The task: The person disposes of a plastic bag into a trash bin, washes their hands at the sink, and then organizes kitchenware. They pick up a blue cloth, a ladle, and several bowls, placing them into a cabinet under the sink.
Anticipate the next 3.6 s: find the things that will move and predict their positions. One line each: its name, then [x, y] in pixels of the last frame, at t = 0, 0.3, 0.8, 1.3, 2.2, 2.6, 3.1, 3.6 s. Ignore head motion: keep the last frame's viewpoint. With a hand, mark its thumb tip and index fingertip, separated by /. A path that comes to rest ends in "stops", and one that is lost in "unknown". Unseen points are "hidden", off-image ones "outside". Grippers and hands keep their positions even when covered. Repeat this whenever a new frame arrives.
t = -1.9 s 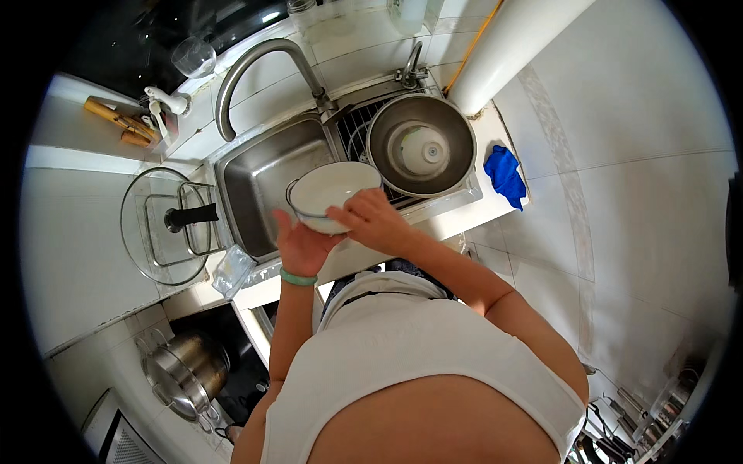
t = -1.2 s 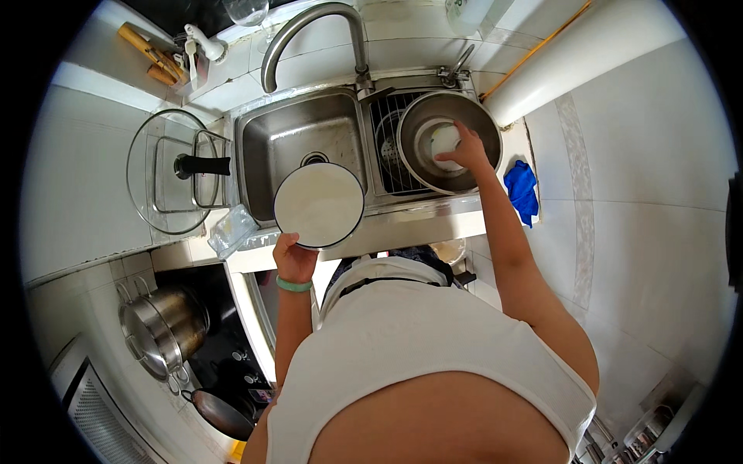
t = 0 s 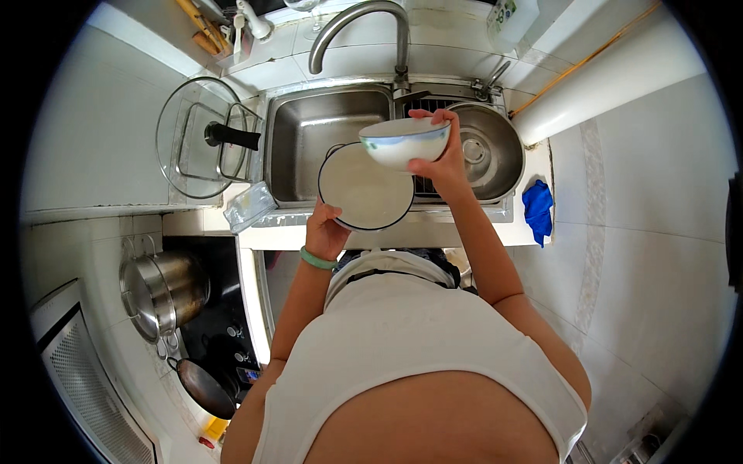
large white bowl with blue rim: [365, 190] [339, 202] [335, 201] [334, 198] [331, 220] [334, 221] [340, 220] [341, 217]
small white bowl with floral pattern: [404, 143] [341, 172] [327, 190] [325, 193] [322, 218] [325, 218] stops
small steel bowl: [474, 152] [474, 152] [474, 152] [474, 152] [476, 148] [508, 125] [503, 139] [457, 144]
left hand: [335, 209]/[345, 184] [318, 216]/[323, 187] [308, 225]/[315, 191] [301, 232]/[313, 199] [302, 257]/[309, 224] [305, 256]/[312, 222] [310, 256]/[319, 223] [310, 250]/[317, 217]
right hand: [407, 168]/[432, 121] [351, 209]/[381, 168] [345, 226]/[356, 212] [385, 187]/[397, 156] [467, 156]/[490, 126] [511, 129]/[524, 112] [514, 135]/[519, 127] [494, 127]/[463, 122]

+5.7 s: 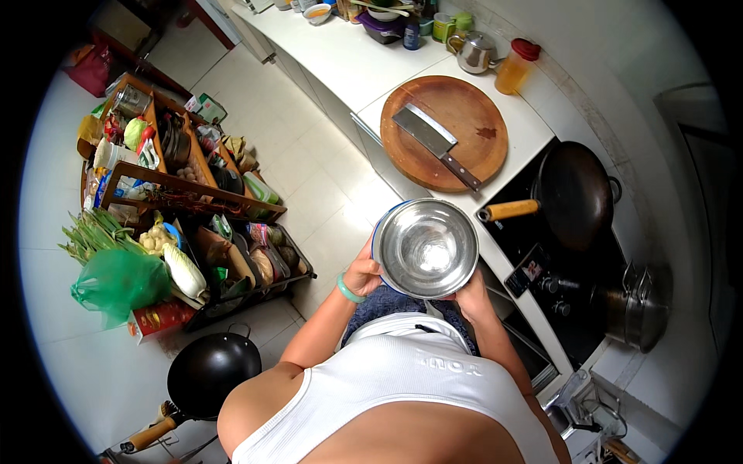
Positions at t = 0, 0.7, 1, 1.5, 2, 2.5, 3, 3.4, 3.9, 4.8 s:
large white bowl with blue rim: [416, 251] [393, 162] [372, 144] [332, 157] [343, 132] [364, 104] [365, 82] [363, 78] hidden hidden
small white bowl with floral pattern: hidden hidden hidden [339, 154] [347, 127] [367, 100] [368, 77] hidden hidden hidden
small steel bowl: [426, 248] [402, 167] [383, 148] [349, 151] [354, 120] [372, 95] [373, 74] hidden hidden hidden
dark cabinet door with silver frame: [333, 110] [319, 92] [315, 93] [272, 92] [239, 92] [253, 95] [254, 96] [246, 89] [280, 82] hidden
left hand: [381, 270]/[395, 223] [330, 105]/[346, 110] [335, 106]/[352, 111] [289, 146]/[284, 144] [241, 133]/[239, 126] [236, 136]/[237, 129] [237, 138]/[238, 131] [242, 139]/[241, 132] [283, 154]/[281, 147] [384, 201]/[386, 202]
right hand: [446, 271]/[446, 253] [419, 171]/[425, 160] [395, 144]/[398, 138] [345, 152]/[354, 151] [347, 128]/[350, 134] [362, 115]/[367, 115] [370, 89]/[371, 91] [369, 77]/[373, 79] [310, 145]/[312, 145] [423, 351]/[422, 354]

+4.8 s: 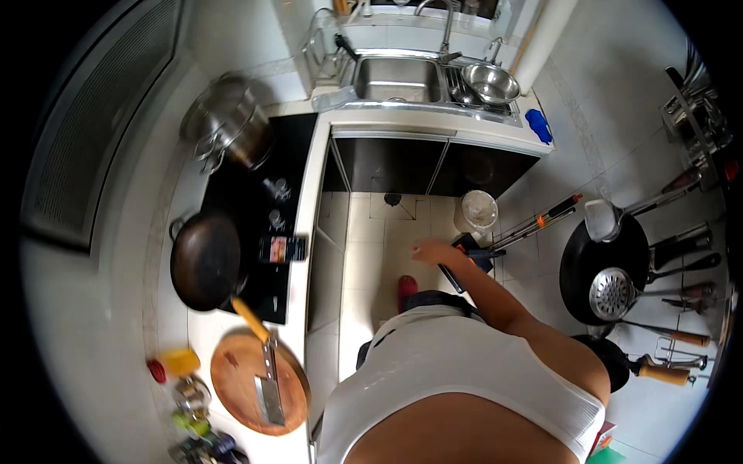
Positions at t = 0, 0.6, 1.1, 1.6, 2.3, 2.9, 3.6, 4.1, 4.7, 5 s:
large steel basin: [490, 84] [490, 84] [488, 84] [444, 65] [406, 49] [406, 51] [401, 74] [366, 156] [358, 261] [332, 264]
glossy black cabinet door with silver edge: [324, 290] [324, 290] [324, 290] [324, 290] [324, 290] [331, 320] [333, 311] [359, 321] [340, 313] [331, 310]
left hand: [347, 372]/[347, 369] [357, 170]/[360, 167] [370, 140]/[372, 139] [372, 143]/[373, 143] [325, 261]/[332, 250] [313, 276]/[310, 266] [329, 284]/[336, 268] [390, 290]/[390, 296] [407, 326]/[399, 330] [405, 323]/[394, 328]
right hand: [412, 257]/[416, 252] [492, 105]/[495, 121] [493, 111]/[486, 114] [455, 91]/[470, 88] [439, 66]/[439, 44] [439, 59]/[430, 38] [434, 79]/[428, 85] [393, 124]/[396, 130] [363, 229]/[370, 229] [346, 236]/[349, 237]

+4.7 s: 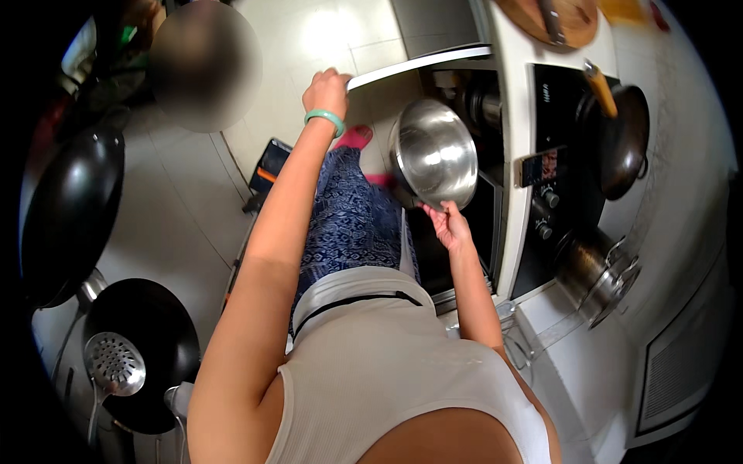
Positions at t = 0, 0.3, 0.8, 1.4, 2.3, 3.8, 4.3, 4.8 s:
large steel basin: [434, 155] [460, 137] [493, 135] [513, 126] [536, 117] hidden hidden hidden
glossy black cabinet door with silver edge: [418, 66] [396, 65] [385, 78] [399, 67] [383, 85] [476, 135] [489, 212] [489, 212]
left hand: [339, 92]/[350, 82] [345, 96]/[359, 83] [347, 107]/[357, 90] [352, 108]/[358, 96] [356, 118]/[363, 98] [433, 148]/[433, 147] [433, 146]/[427, 145] [440, 233]/[437, 228]
right hand: [442, 201]/[431, 201] [455, 179]/[449, 176] [478, 174]/[474, 165] [518, 139]/[509, 132] [536, 135]/[523, 134] [447, 245]/[448, 240] [360, 348]/[361, 347] [356, 347]/[349, 352]

